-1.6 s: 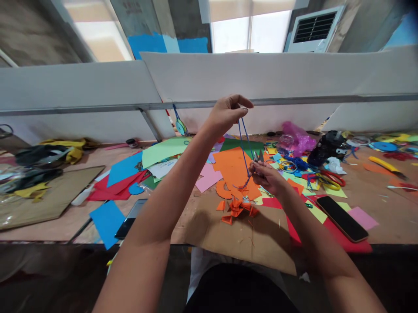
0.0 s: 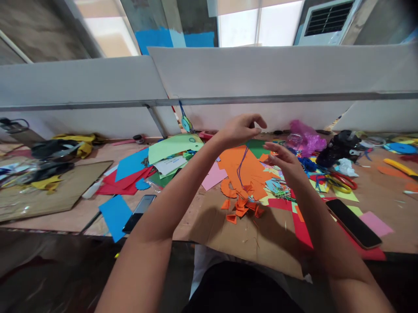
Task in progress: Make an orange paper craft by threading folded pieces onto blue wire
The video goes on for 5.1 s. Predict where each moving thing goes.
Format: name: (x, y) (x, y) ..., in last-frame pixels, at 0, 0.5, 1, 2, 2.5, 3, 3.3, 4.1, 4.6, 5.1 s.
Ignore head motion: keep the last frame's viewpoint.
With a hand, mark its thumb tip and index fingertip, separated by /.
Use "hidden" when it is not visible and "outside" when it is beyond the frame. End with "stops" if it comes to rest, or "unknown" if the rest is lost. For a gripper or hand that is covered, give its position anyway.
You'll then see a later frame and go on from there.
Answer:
blue wire: (243, 158) (258, 174) (261, 173) (249, 179) (247, 183) (248, 184) (248, 183) (247, 185) (246, 183) (243, 163)
curved orange paper craft: (227, 188) (227, 188) (227, 188) (230, 184) (236, 170) (237, 175) (236, 174) (238, 174) (234, 172) (225, 169)
left hand: (258, 133)/(266, 130) (264, 145)/(271, 144) (254, 157)/(262, 153) (229, 187)/(226, 168) (243, 175)/(240, 172) (243, 182)/(245, 181) (242, 181)/(242, 181) (243, 181)/(245, 181) (241, 178)/(240, 177) (231, 172)/(229, 172)
right hand: (268, 157)/(265, 147) (259, 152)/(260, 155) (259, 163)/(259, 166) (248, 172)/(247, 174) (246, 178)/(248, 180) (248, 179)/(244, 180) (249, 181)/(246, 180) (249, 182)/(248, 186) (251, 180)/(250, 184) (247, 160)/(244, 158)

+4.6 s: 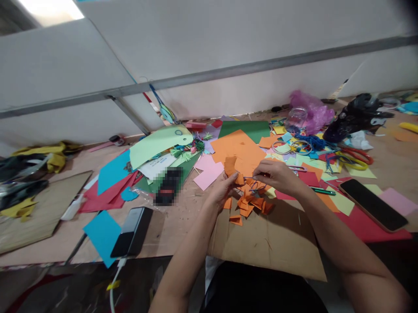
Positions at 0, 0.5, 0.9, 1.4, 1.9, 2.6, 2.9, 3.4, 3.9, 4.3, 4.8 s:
blue wire: (248, 179) (241, 153) (238, 161) (238, 161) (238, 161) (239, 161) (241, 160) stops
curved orange paper craft: (232, 168) (221, 165) (214, 165) (215, 165) (221, 165) (228, 167) (227, 166) (228, 167) (232, 170) stops
left hand: (241, 174)/(240, 171) (229, 167)/(227, 167) (221, 164)/(220, 162) (223, 164)/(221, 164) (228, 168)/(227, 165) (235, 173)/(235, 169) (233, 172)/(234, 168) (233, 173)/(234, 170) (238, 175)/(239, 171) (240, 175)/(241, 169) (241, 176)/(243, 174)
right hand: (254, 175)/(254, 179) (246, 149)/(241, 146) (253, 173)/(247, 172) (248, 171)/(250, 172) (247, 174)/(250, 170) (249, 171)/(253, 170) (248, 171)/(250, 170) (247, 178)/(247, 177) (244, 175)/(242, 168) (245, 174)/(246, 162) (244, 173)/(247, 174)

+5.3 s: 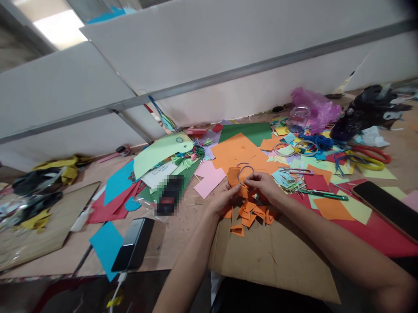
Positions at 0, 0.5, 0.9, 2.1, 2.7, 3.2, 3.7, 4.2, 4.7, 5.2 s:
curved orange paper craft: (235, 178) (225, 175) (227, 176) (238, 181) (220, 172) (224, 174) stops
left hand: (241, 186)/(244, 183) (231, 179)/(230, 178) (233, 181)/(233, 180) (243, 190)/(244, 184) (227, 175)/(226, 174) (231, 177)/(229, 176) stops

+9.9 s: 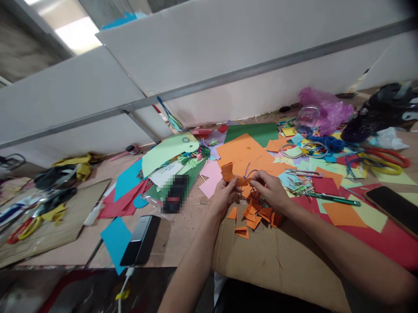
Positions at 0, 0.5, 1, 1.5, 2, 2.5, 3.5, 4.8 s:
blue wire: (251, 171) (251, 171) (251, 171) (251, 172) (250, 172) (249, 172) (247, 200) (247, 181)
curved orange paper craft: (231, 176) (232, 176) (233, 177) (234, 178) (233, 178) (226, 176) (236, 181) (230, 186)
left hand: (238, 179)/(238, 180) (242, 179)/(239, 182) (245, 181)/(242, 185) (246, 183)/(243, 187) (247, 184)/(245, 183) (239, 178)/(236, 177) (245, 187)/(246, 183) (234, 184)/(228, 187)
right hand: (251, 181)/(255, 185) (250, 181)/(251, 183) (251, 182)/(253, 187) (249, 184)/(252, 189) (248, 185)/(251, 188) (244, 188)/(249, 189) (249, 188)/(241, 176) (254, 172)/(255, 175)

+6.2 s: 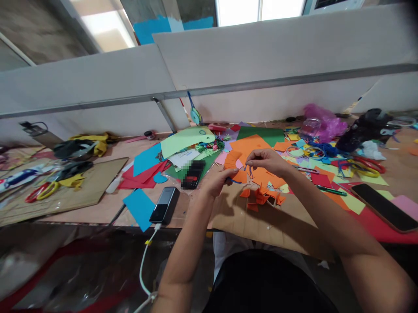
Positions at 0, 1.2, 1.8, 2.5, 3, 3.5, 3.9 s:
blue wire: (242, 172) (228, 178) (231, 179) (226, 180) (247, 171) stops
curved orange paper craft: (234, 167) (235, 177) (233, 176) (231, 178) (248, 169) (247, 166) (245, 167)
small folded orange paper piece: hidden hidden hidden (281, 199) (267, 173) (264, 170) (262, 170)
left hand: (240, 170)/(236, 169) (244, 180)/(241, 178) (246, 182)/(246, 179) (242, 181)/(239, 179) (263, 173)/(260, 170) (260, 168)/(257, 167) (260, 170)/(255, 168)
right hand: (246, 164)/(249, 164) (238, 154)/(227, 146) (249, 181)/(253, 186) (278, 195)/(279, 197) (269, 173)/(271, 172) (269, 173)/(269, 171) (269, 174)/(268, 174)

